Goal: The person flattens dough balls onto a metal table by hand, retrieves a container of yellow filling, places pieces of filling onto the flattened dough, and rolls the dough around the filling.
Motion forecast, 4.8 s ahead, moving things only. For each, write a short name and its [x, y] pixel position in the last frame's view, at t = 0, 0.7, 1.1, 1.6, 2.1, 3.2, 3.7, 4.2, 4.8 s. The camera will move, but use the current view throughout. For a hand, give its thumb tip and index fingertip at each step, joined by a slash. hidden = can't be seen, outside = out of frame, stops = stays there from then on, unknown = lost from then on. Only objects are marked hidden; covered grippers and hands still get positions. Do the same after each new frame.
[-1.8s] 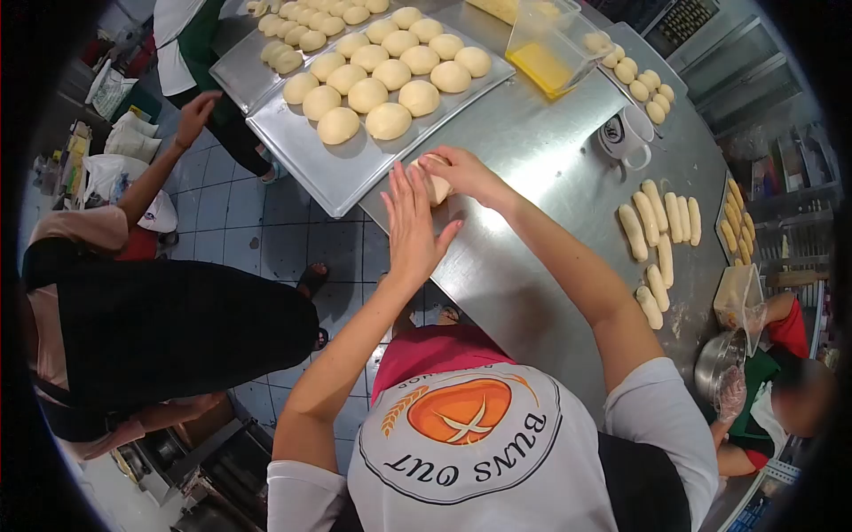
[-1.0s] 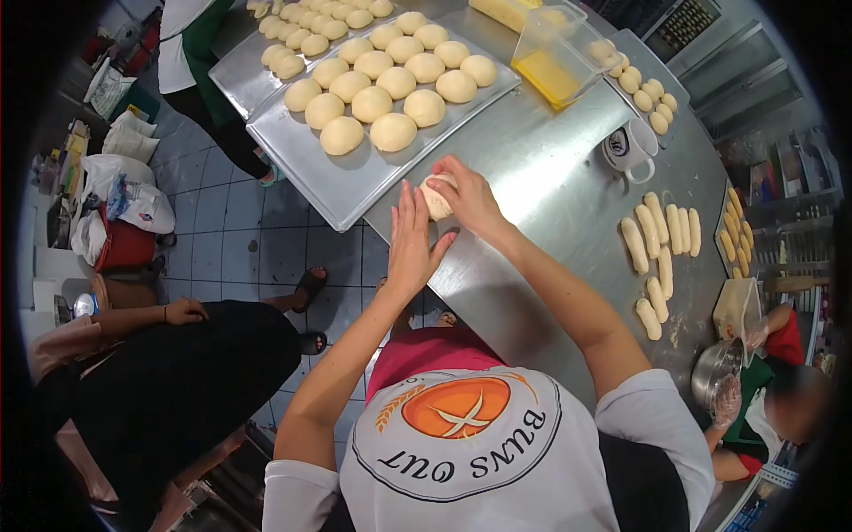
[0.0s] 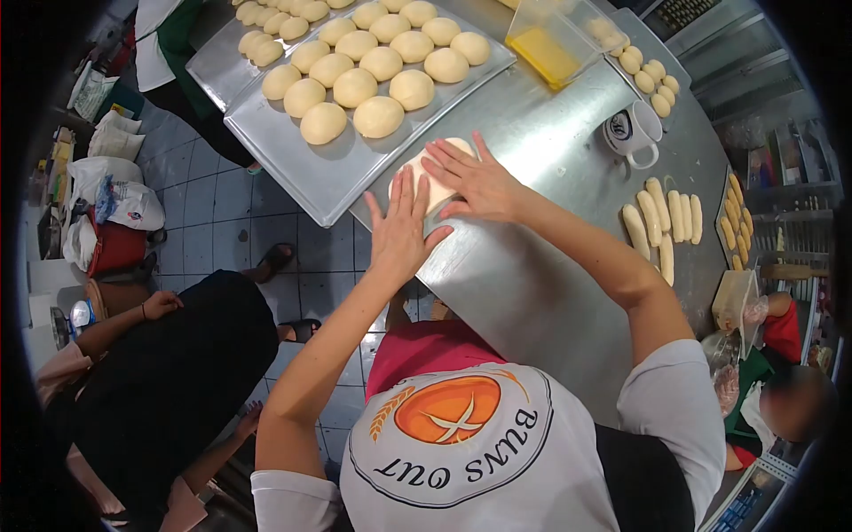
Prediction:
dough ball flattened into an oval: [378, 117] [378, 117] [378, 117] [419, 93] [475, 231] [480, 218] stops
dough ball flattened into an oval: [411, 89] [411, 89] [411, 89] [411, 89] [411, 89] [411, 89] [411, 89] [442, 77] [519, 286]
right hand: [443, 215]/[426, 162] [465, 177]/[452, 136] [430, 127]/[418, 98] [448, 71]/[430, 67] [478, 212]/[465, 213] [515, 211]/[509, 159] [466, 137]/[460, 107] [456, 61]/[445, 55] [519, 272]/[502, 266]

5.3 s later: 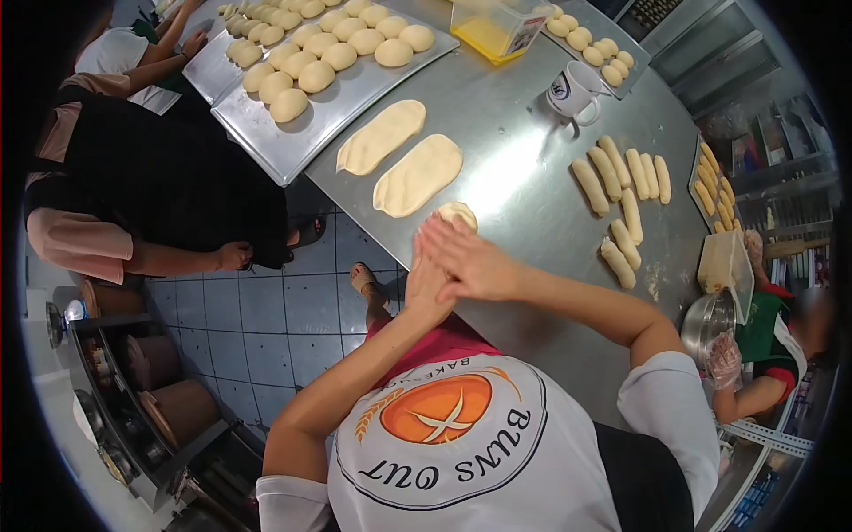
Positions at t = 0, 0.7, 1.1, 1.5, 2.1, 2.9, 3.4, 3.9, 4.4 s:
dough ball flattened into an oval: [288, 105] [288, 105] [288, 105] [294, 98] [430, 221] [493, 267] [488, 264] [495, 260] [499, 261]
left hand: [470, 276]/[450, 227] [464, 287]/[455, 237] [376, 222]/[378, 188] [300, 103]/[292, 82] [418, 209]/[419, 192] [527, 307]/[495, 265] [517, 312]/[495, 269] [510, 318]/[499, 278] [492, 331]/[481, 281]
right hand: [440, 295]/[426, 238] [487, 249]/[471, 192] [481, 238]/[474, 179] [473, 217]/[485, 154] [492, 235]/[484, 200] [502, 253]/[492, 254] [506, 300]/[492, 250] [523, 276]/[515, 226] [529, 260]/[521, 209]

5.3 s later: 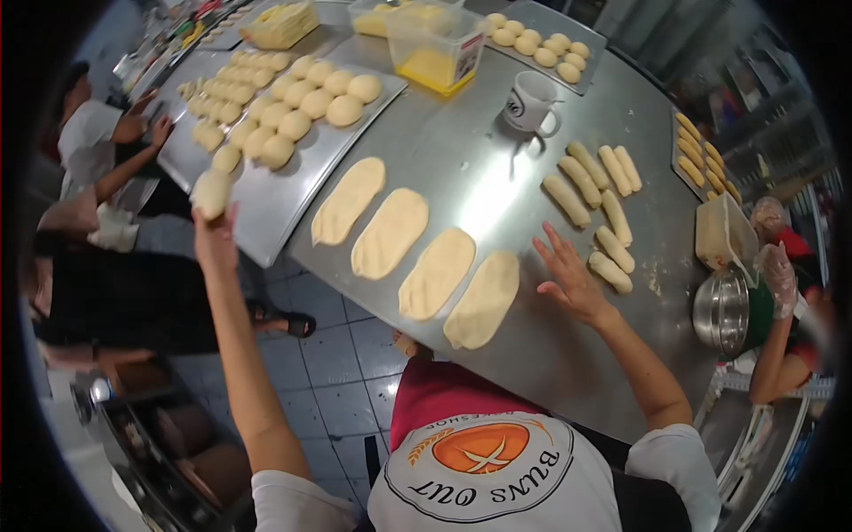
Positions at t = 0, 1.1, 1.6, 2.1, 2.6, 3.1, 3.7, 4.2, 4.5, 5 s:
dough ball flattened into an oval: [210, 194] [530, 341] [516, 332] [528, 322] stops
dough ball flattened into an oval: [276, 150] [276, 150] [276, 150] [276, 150] [276, 150] [276, 150] [265, 160] [434, 258] [593, 354] [586, 380]
left hand: [192, 209]/[208, 193] [534, 385]/[504, 354] [558, 367]/[529, 333] [550, 387]/[532, 344] [556, 392]/[540, 350] [456, 364]/[446, 331] [269, 163]/[264, 151] [375, 240]/[356, 214] [593, 365]/[578, 328] [580, 387]/[565, 358]
right hand: [535, 291]/[535, 238] [540, 317]/[524, 321] [533, 364]/[513, 330] [545, 358]/[529, 319] [556, 330]/[539, 291] [558, 304]/[555, 250] [540, 291]/[545, 246] [603, 350]/[609, 306] [607, 341]/[589, 316] [591, 368]/[576, 361]

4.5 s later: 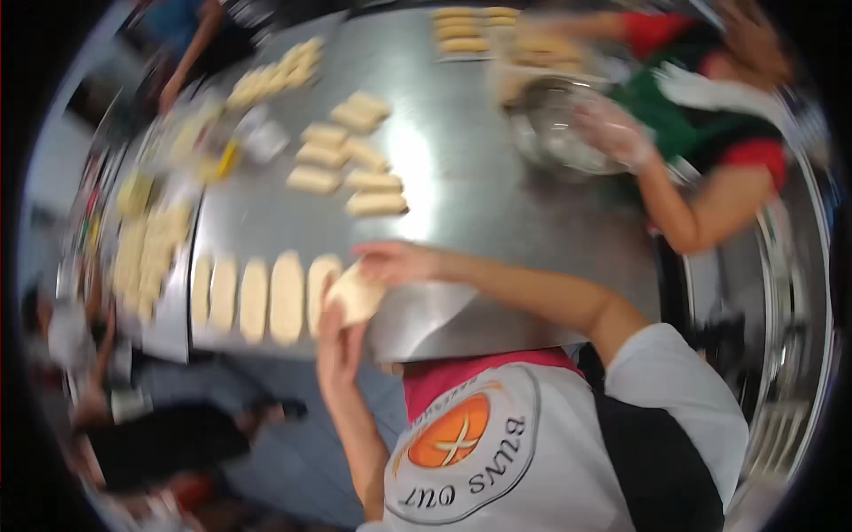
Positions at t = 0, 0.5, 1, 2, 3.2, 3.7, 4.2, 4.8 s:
dough ball flattened into an oval: [354, 293] [378, 317] [372, 312] [371, 308] [374, 296] [373, 298] [376, 298] [370, 306]
rolled dough log: [377, 203] [377, 203] [377, 203] [377, 203] [360, 206] [372, 198] [390, 118] [400, 120]
left hand: [334, 305]/[332, 278] [366, 329]/[356, 309] [420, 325]/[363, 315] [423, 329]/[378, 307] [411, 341]/[376, 319] [409, 342]/[375, 319] [409, 345]/[372, 323] [367, 415]/[348, 408]
right hand: [362, 272]/[349, 260] [373, 304]/[371, 306] [356, 306]/[363, 305] [395, 308]/[353, 289] [369, 218]/[356, 197] [367, 202]/[360, 190] [390, 125]/[386, 97] [288, 302]/[254, 264]

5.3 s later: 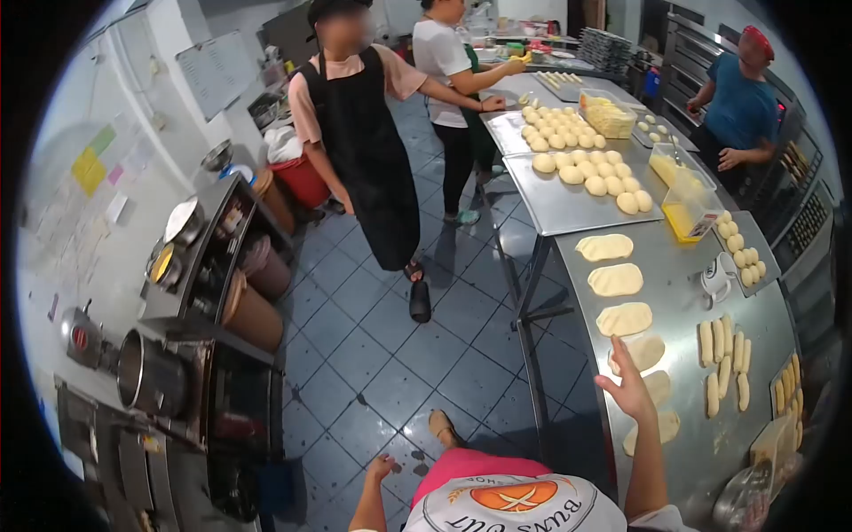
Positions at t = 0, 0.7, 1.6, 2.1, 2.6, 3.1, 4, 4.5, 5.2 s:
left hand: [394, 456]/[386, 453] [357, 399]/[356, 400] [501, 291]/[501, 291] [558, 285]/[569, 288] [553, 272]/[569, 275] [570, 290]/[589, 295] [588, 228]/[607, 227] [504, 136]/[510, 131] [422, 325]/[420, 325]
right hand: [597, 381]/[615, 337] [496, 308]/[514, 272] [580, 253]/[592, 238] [582, 282]/[604, 292] [543, 290]/[565, 309] [545, 293]/[567, 313] [543, 295]/[563, 316] [572, 245]/[588, 246] [551, 234]/[551, 224]

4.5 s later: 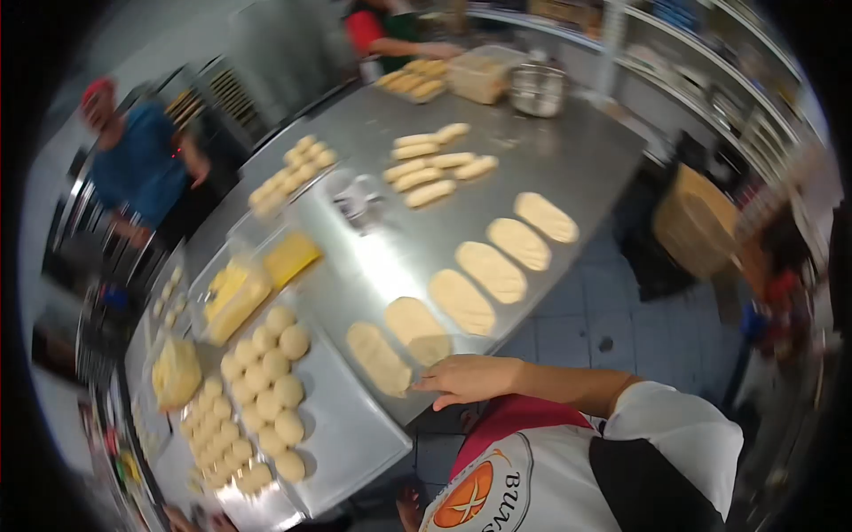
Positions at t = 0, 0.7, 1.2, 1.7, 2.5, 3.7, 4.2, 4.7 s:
left hand: [289, 527]/[273, 519] [532, 483]/[528, 484] [601, 486]/[598, 486] [662, 486]/[661, 482] outside outside outside outside
right hand: [440, 409]/[421, 387] [446, 441]/[423, 446] outside outside unknown

